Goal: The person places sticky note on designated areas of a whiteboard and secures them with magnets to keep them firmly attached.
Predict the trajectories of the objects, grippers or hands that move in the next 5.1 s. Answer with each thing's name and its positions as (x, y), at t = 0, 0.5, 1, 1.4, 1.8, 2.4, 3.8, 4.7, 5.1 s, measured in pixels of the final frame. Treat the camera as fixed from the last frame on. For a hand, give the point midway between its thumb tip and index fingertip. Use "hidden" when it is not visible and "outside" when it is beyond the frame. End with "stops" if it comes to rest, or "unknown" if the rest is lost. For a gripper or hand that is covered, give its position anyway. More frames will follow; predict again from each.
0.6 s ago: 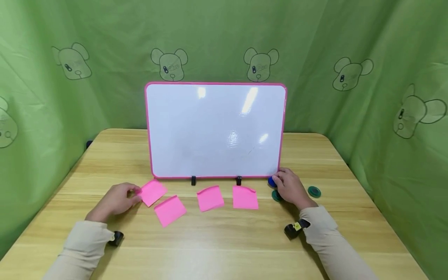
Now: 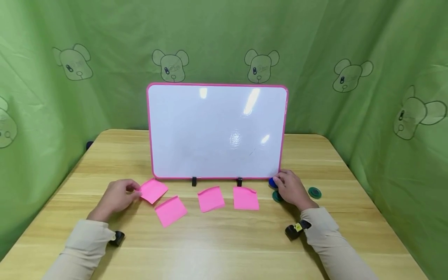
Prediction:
pink sticky note: (153, 191) (147, 189) (145, 189) (148, 184) (149, 180) (153, 172) (162, 153) (165, 145) (165, 142)
round blue magnet: (273, 183) (276, 180) (273, 177) (270, 173) (268, 169) (263, 160) (250, 142) (243, 134) (239, 130)
left hand: (154, 191) (148, 185) (148, 179) (151, 176) (154, 176) (158, 169) (166, 149) (169, 142) (169, 137)
right hand: (285, 178) (286, 176) (284, 174) (281, 171) (279, 166) (274, 157) (262, 141) (255, 132) (252, 129)

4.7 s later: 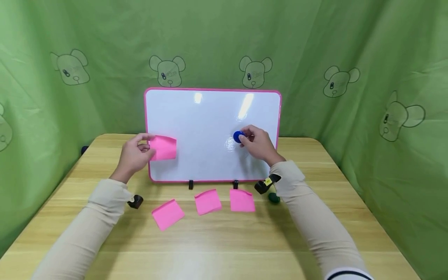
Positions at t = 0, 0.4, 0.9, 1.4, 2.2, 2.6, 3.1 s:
pink sticky note: (163, 148) (163, 144) (164, 139) (165, 135) (166, 129) (166, 127) (168, 124)
round blue magnet: (239, 137) (235, 133) (229, 128) (222, 124) (212, 117) (208, 116) (202, 114)
left hand: (167, 145) (167, 141) (166, 136) (168, 132) (170, 126) (169, 124) (171, 121)
right hand: (250, 135) (247, 132) (241, 127) (234, 123) (224, 116) (220, 115) (215, 114)

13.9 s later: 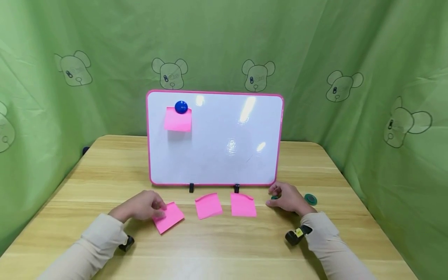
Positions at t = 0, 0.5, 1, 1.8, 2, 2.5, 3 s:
pink sticky note: (169, 218) (167, 214) (167, 210) (168, 200) (168, 198) (168, 195) (169, 191)
round green magnet: (275, 198) (275, 197) (275, 195) (276, 190) (276, 189) (276, 187) (275, 185)
left hand: (178, 213) (176, 208) (172, 202) (173, 194) (174, 190) stops
right hand: (279, 197) (278, 196) (277, 195) (281, 189) (280, 189) (279, 185) (278, 184)

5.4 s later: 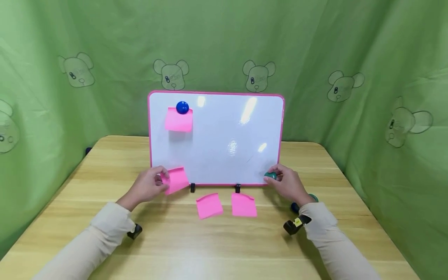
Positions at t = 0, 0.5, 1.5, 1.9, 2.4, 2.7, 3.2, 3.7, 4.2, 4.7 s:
pink sticky note: (176, 180) (180, 177) (186, 172) (190, 171) (194, 166) (196, 165) (201, 161) (205, 157) (207, 152) (209, 149)
round green magnet: (271, 176) (271, 173) (269, 166) (267, 165) (267, 163) (265, 161) (263, 157) (259, 153) (255, 148) (252, 143)
left hand: (179, 183) (185, 177) (190, 170) (194, 169) (199, 164) (201, 161) (206, 158) (210, 155) (212, 150) (215, 147)
right hand: (276, 176) (276, 173) (275, 167) (274, 165) (273, 163) (272, 161) (270, 157) (267, 153) (264, 147) (261, 142)

